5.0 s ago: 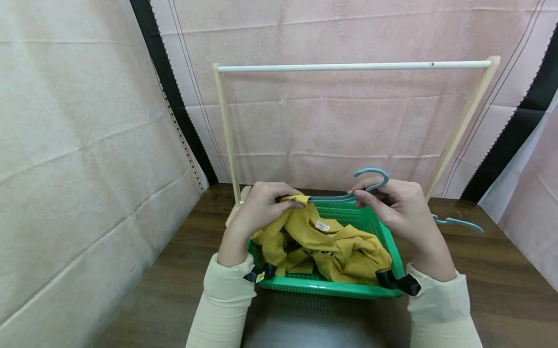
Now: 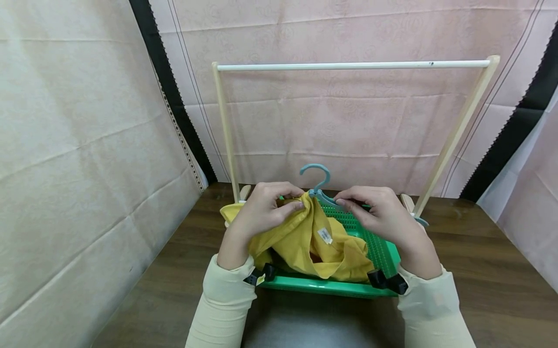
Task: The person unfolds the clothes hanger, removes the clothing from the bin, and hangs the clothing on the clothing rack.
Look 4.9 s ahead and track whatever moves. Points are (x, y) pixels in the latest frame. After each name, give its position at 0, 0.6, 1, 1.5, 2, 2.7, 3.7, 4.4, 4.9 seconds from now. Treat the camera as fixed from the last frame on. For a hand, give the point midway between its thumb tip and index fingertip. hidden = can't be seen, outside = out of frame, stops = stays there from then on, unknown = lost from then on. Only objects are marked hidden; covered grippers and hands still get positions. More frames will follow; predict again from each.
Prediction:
light blue clothes hanger: (316, 192) (305, 183) (292, 178) (274, 172) (266, 172) (269, 179) (297, 188) stops
yellow printed T-shirt: (303, 244) (297, 242) (293, 238) (294, 235) (296, 233) (308, 232) (308, 240) stops
left hand: (303, 203) (295, 196) (284, 191) (268, 185) (262, 183) (263, 191) (288, 197) stops
right hand: (336, 206) (318, 245) (322, 253) (345, 239) (365, 217) (388, 206) (358, 197) (346, 201) (364, 212)

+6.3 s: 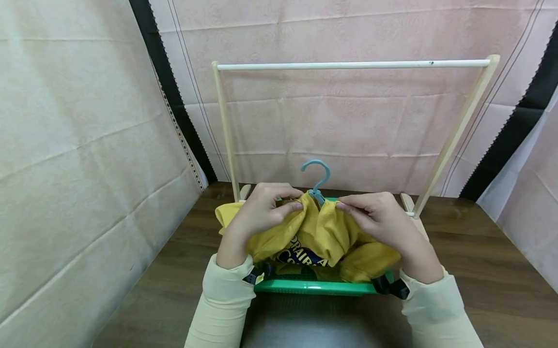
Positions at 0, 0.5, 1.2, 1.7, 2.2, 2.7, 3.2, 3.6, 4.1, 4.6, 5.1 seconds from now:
left hand: (302, 202) (298, 200) (306, 202) (316, 203) (318, 204) (313, 203) (314, 202) (316, 203) (314, 204) (313, 203) (309, 197)
right hand: (337, 209) (346, 208) (345, 218) (331, 205) (330, 206) (345, 213) (352, 215) (346, 216) (354, 218) (354, 215) (354, 212)

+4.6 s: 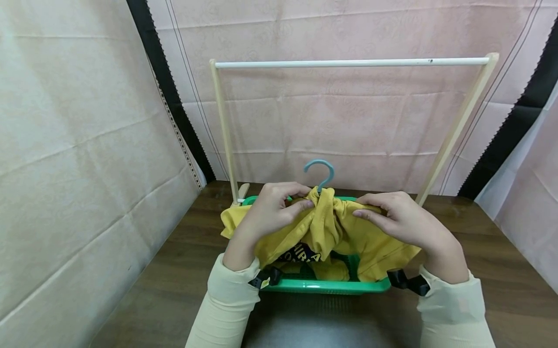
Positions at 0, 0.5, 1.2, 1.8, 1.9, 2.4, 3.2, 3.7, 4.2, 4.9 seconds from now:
light blue clothes hanger: (320, 189) (321, 183) (329, 175) (348, 142) (351, 135) (366, 102) (363, 90) stops
yellow printed T-shirt: (315, 242) (315, 239) (315, 231) (322, 210) (325, 205) (334, 181) (341, 169) stops
left hand: (313, 203) (308, 196) (287, 191) (282, 178) (284, 180) (286, 187) (290, 193) (289, 194) stops
right hand: (353, 214) (353, 211) (358, 203) (374, 171) (375, 164) (391, 131) (399, 111) (393, 108) (389, 108) (376, 122)

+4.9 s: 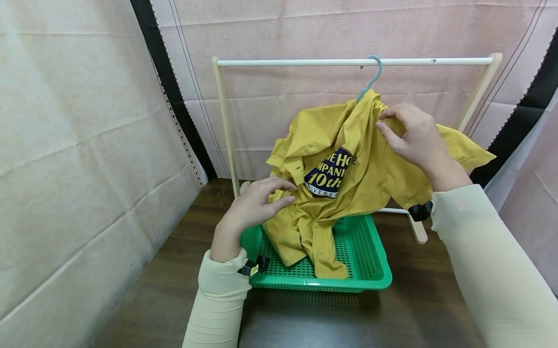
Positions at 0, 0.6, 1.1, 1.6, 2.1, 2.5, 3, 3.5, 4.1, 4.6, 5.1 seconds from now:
left hand: (293, 197) (303, 200) (323, 173) (306, 178) (300, 194) (298, 176) (303, 178) (288, 201) (284, 169) (295, 193) (292, 199)
right hand: (378, 122) (357, 151) (349, 182) (347, 181) (351, 181) (361, 170) (353, 190) (352, 200) (374, 168) (345, 192) (347, 199)

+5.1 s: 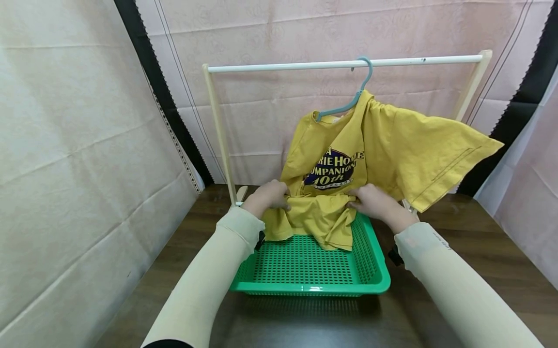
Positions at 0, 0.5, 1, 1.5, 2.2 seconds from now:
left hand: (289, 203) (284, 188) (289, 193) (289, 207) (286, 187)
right hand: (344, 201) (354, 184) (351, 188) (342, 201) (350, 186)

